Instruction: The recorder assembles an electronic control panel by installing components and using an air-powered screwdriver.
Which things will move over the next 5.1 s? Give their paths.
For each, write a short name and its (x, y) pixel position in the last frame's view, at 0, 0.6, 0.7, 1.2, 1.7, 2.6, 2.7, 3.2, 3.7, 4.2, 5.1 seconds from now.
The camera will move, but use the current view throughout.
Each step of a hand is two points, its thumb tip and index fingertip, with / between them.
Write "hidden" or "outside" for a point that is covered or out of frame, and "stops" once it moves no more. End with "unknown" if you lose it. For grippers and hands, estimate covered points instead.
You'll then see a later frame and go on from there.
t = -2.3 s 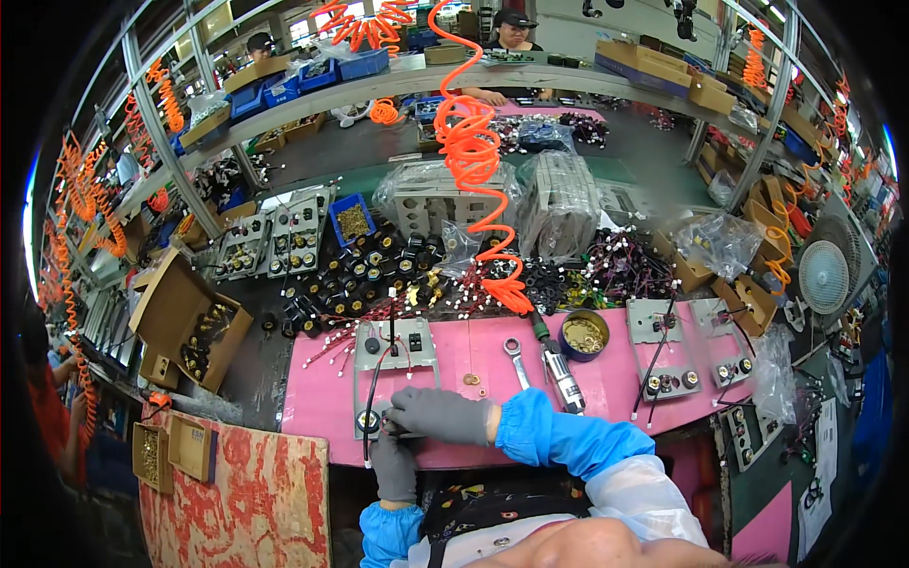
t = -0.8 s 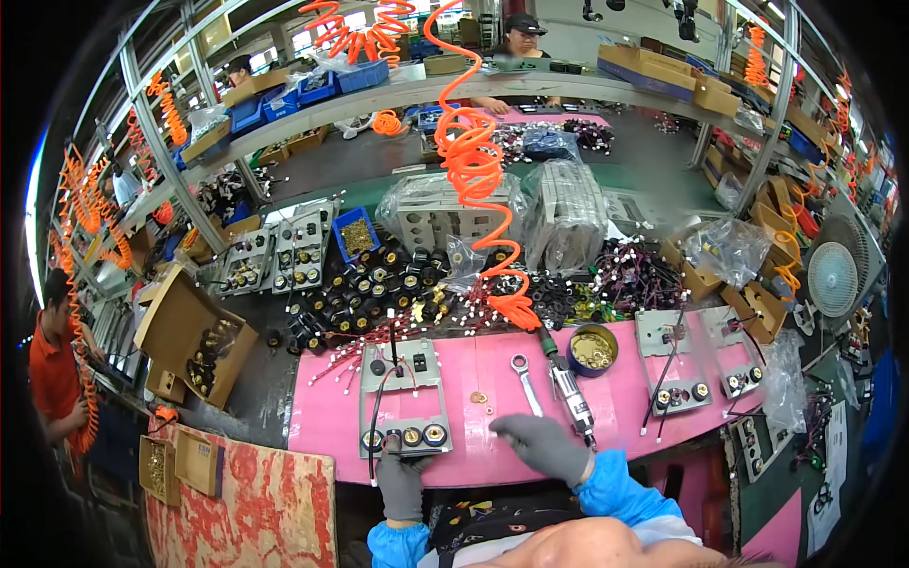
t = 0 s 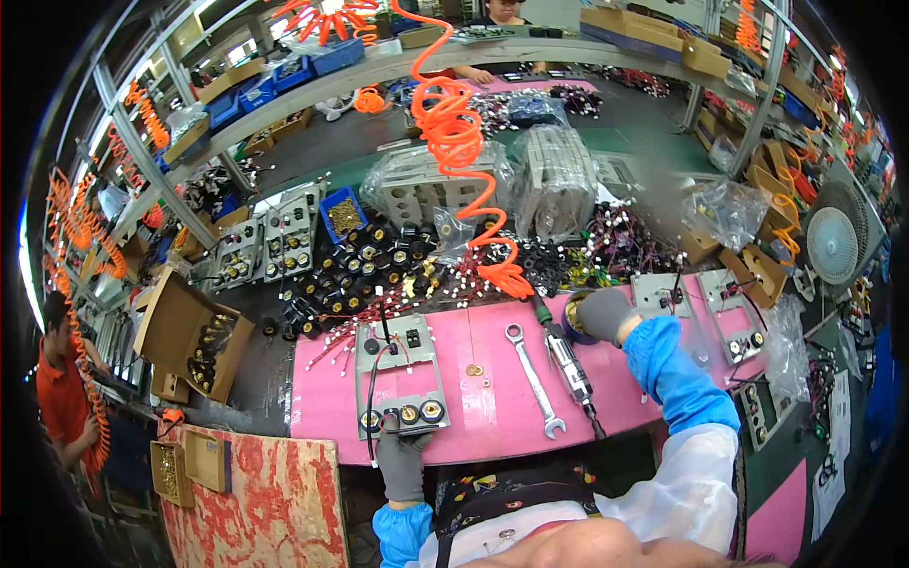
left hand: (387, 418)/(401, 411) (388, 420)/(401, 411) (388, 420)/(404, 412) (383, 423)/(398, 414) (384, 421)/(398, 413) (395, 419)/(416, 413) (393, 418)/(417, 413) (392, 418)/(419, 415) (389, 416)/(414, 411) (398, 428)/(408, 414) (377, 439)/(387, 420)
right hand: (590, 320)/(591, 318) (592, 320)/(592, 318) (593, 321)/(593, 319) (589, 314)/(591, 307) (592, 322)/(594, 319) (463, 392)/(459, 382) (443, 398)/(441, 390) (423, 409)/(421, 396) (405, 401)/(397, 391) (404, 422)/(395, 410) (418, 431)/(412, 418)

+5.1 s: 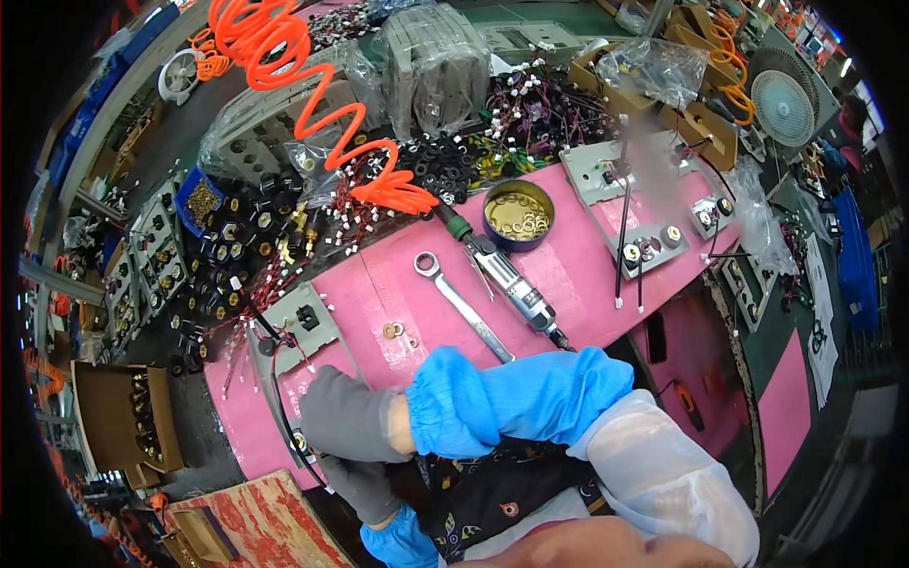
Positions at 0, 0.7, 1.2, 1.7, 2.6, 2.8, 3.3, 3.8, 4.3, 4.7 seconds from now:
grey metal control panel with sockets and wires: (308, 372) (308, 372) (300, 379) (277, 403) (278, 399) (277, 397) (281, 396) (281, 397) (276, 413) (281, 404)
left hand: (323, 450)/(324, 422) (319, 454)/(318, 426) (319, 453)/(314, 428) (331, 457)/(320, 444) unknown
right hand: (360, 426)/(347, 414) (344, 429)/(339, 419) (326, 426)/(322, 414) (307, 444)/(307, 442) (322, 445)/(317, 436) (319, 438)/(316, 434) (319, 432)/(317, 429) (320, 436)/(312, 427) (312, 445)/(297, 438) (299, 394)/(288, 382)

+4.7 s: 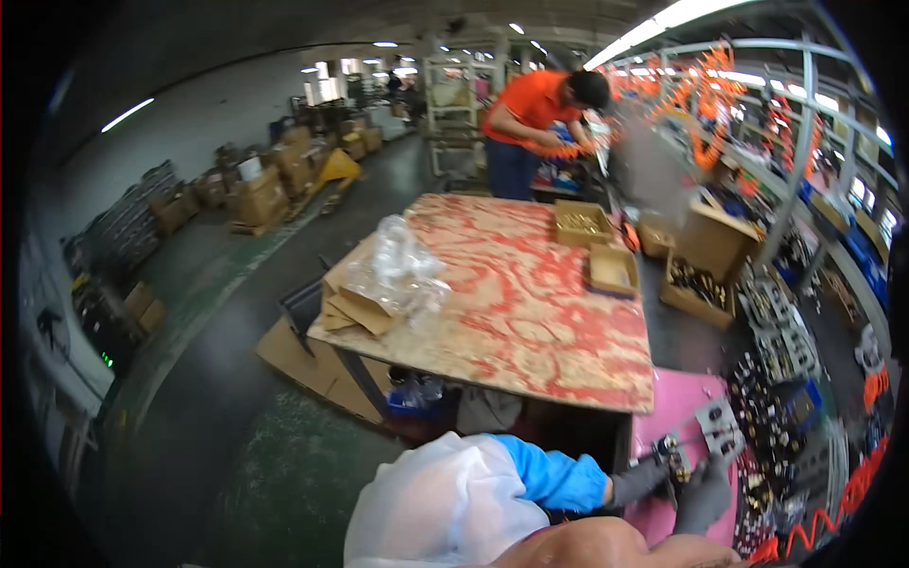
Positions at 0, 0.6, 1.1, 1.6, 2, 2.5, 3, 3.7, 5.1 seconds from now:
grey metal control panel with sockets and wires: (696, 442) (693, 440) (705, 448) (705, 449) (700, 449) (702, 458) (691, 468) (705, 469) (727, 408)
silver combination wrench: outside outside outside outside outside outside outside (672, 550) (674, 504)
left hand: (673, 466)/(678, 470) (649, 463)/(657, 469) (667, 452)/(679, 459) (664, 458)/(676, 462) (654, 470)/(666, 466) (664, 480)/(673, 476) (635, 465)/(652, 457) (693, 460)/(686, 469) (689, 472)/(689, 448)
right hand: (704, 466)/(711, 461) (675, 462)/(685, 465) (683, 456)/(689, 458) (684, 460)/(694, 458) (674, 470)/(678, 466) (670, 477)/(681, 475) outside outside/(656, 565) (659, 523)/(658, 511)

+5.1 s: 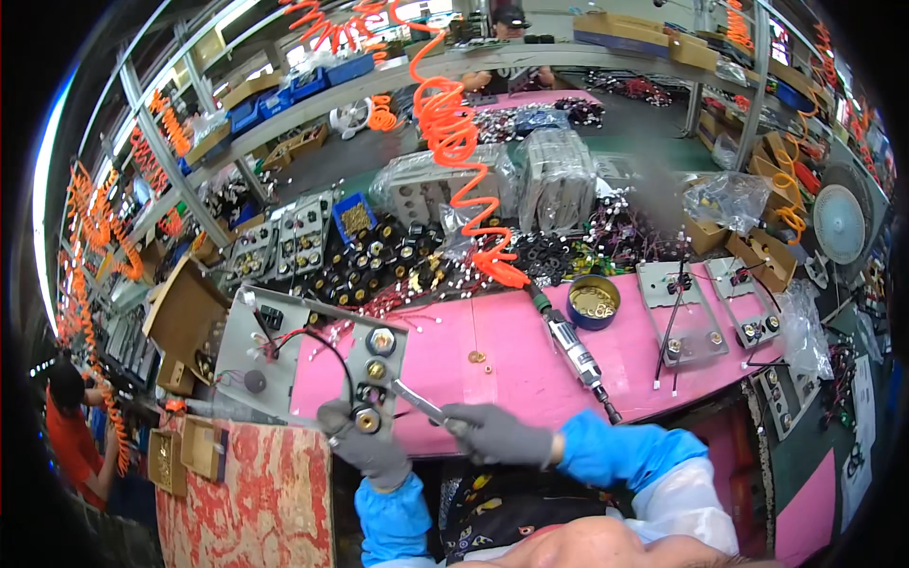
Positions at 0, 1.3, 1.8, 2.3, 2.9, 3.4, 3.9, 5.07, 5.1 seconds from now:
grey metal control panel with sockets and wires: (310, 364) (333, 373) (302, 370) (284, 374) (336, 338) (339, 343) (300, 383) (333, 334) (323, 342)
silver combination wrench: (425, 408) (462, 415) (448, 421) (414, 411) (466, 387) (469, 395) (441, 451) (446, 403) (449, 407)
left hand: (384, 400)/(356, 409) (323, 442)/(341, 442) (313, 428)/(333, 426) (309, 441)/(339, 430) (418, 398)/(384, 384) (373, 404)/(381, 397) (280, 455)/(316, 456) (330, 397)/(359, 397) (319, 406)/(352, 403)
right hand: (447, 425)/(435, 425) (476, 422)/(458, 412) (488, 429)/(474, 419) (452, 439)/(442, 425) (498, 403)/(489, 408) (489, 410)/(480, 418) (495, 458)/(473, 456) (480, 433)/(464, 446) (491, 425)/(477, 442)

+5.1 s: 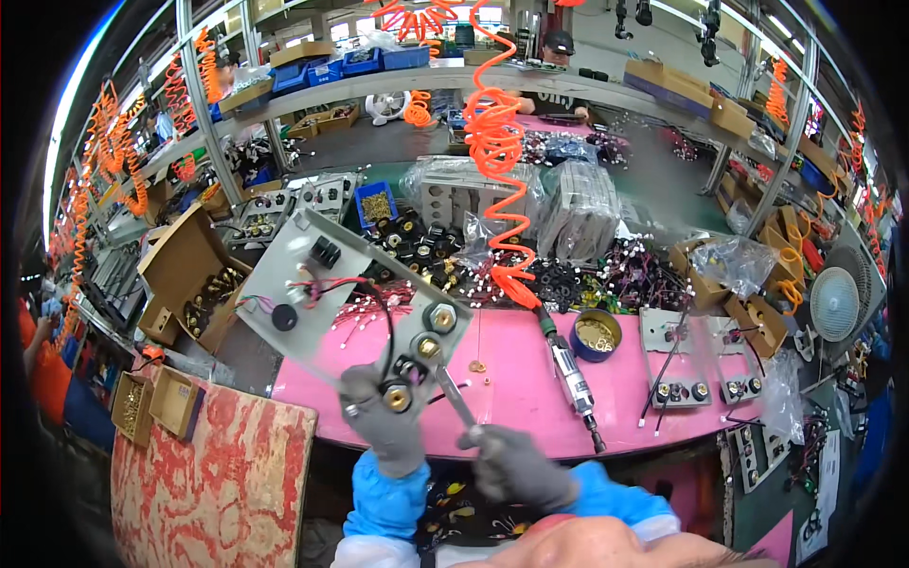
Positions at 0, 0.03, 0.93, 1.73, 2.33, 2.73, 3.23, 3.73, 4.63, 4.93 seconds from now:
grey metal control panel with sockets and wires: (355, 312) (343, 318) (363, 311) (398, 368) (390, 374) stops
silver combination wrench: (457, 402) (459, 406) (446, 412) (536, 375) (526, 362) stops
small brass nut: (486, 381) (486, 381) (486, 381) (486, 381) (486, 381) (494, 379) (503, 377) (507, 373) (499, 378) (496, 381)
left hand: (341, 374)/(369, 380) (327, 381)/(361, 385) (339, 372)/(369, 371) (348, 379)/(374, 378) (348, 403)/(341, 388) (465, 373)/(467, 340) (480, 406)/(469, 372) (473, 368)/(465, 361) (388, 403)/(386, 392) (394, 415)/(391, 397)
right hand: (483, 437)/(461, 446) (494, 431)/(474, 445) (461, 454)/(438, 460) (544, 405)/(555, 375) (523, 417)/(522, 401) (493, 382)/(498, 371) (501, 385)/(501, 356) (507, 380)/(505, 347) (503, 384)/(497, 361) (500, 388)/(492, 369)

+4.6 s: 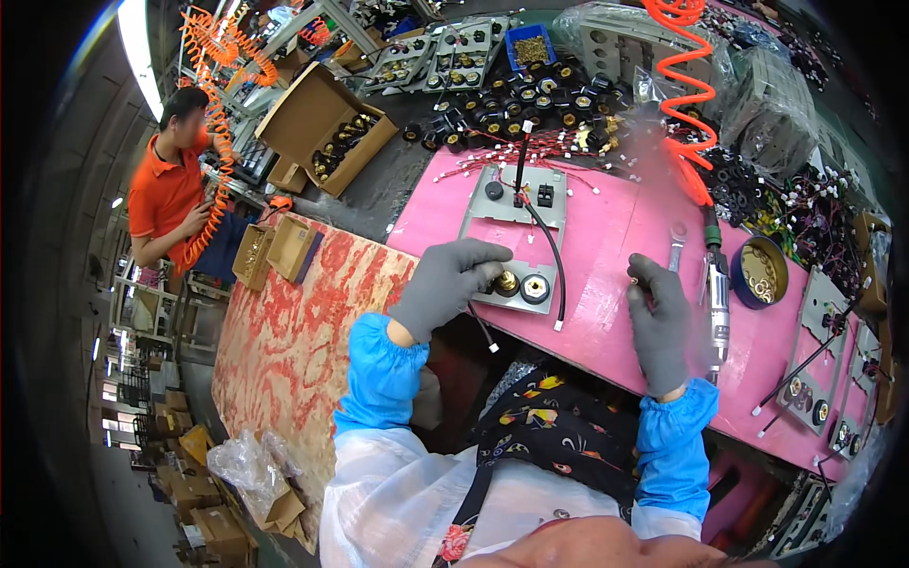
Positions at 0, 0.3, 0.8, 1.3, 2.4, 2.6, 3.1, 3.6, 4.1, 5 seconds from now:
left hand: (498, 273)/(502, 260) (503, 288)/(506, 266) (471, 278)/(479, 245) (448, 267)/(454, 235) (509, 315)/(508, 270) (510, 315)/(510, 269) (509, 316)/(509, 270) (510, 315)/(509, 270) (510, 316)/(509, 272) (477, 284)/(464, 242)
right hand: (637, 288)/(639, 259) (632, 293)/(630, 267) (627, 291)/(628, 270) (628, 286)/(627, 273) (515, 258)/(523, 242) (530, 264)/(524, 244) (532, 265)/(522, 240) (532, 270)/(522, 245) (536, 269)/(532, 245) (586, 292)/(586, 266)

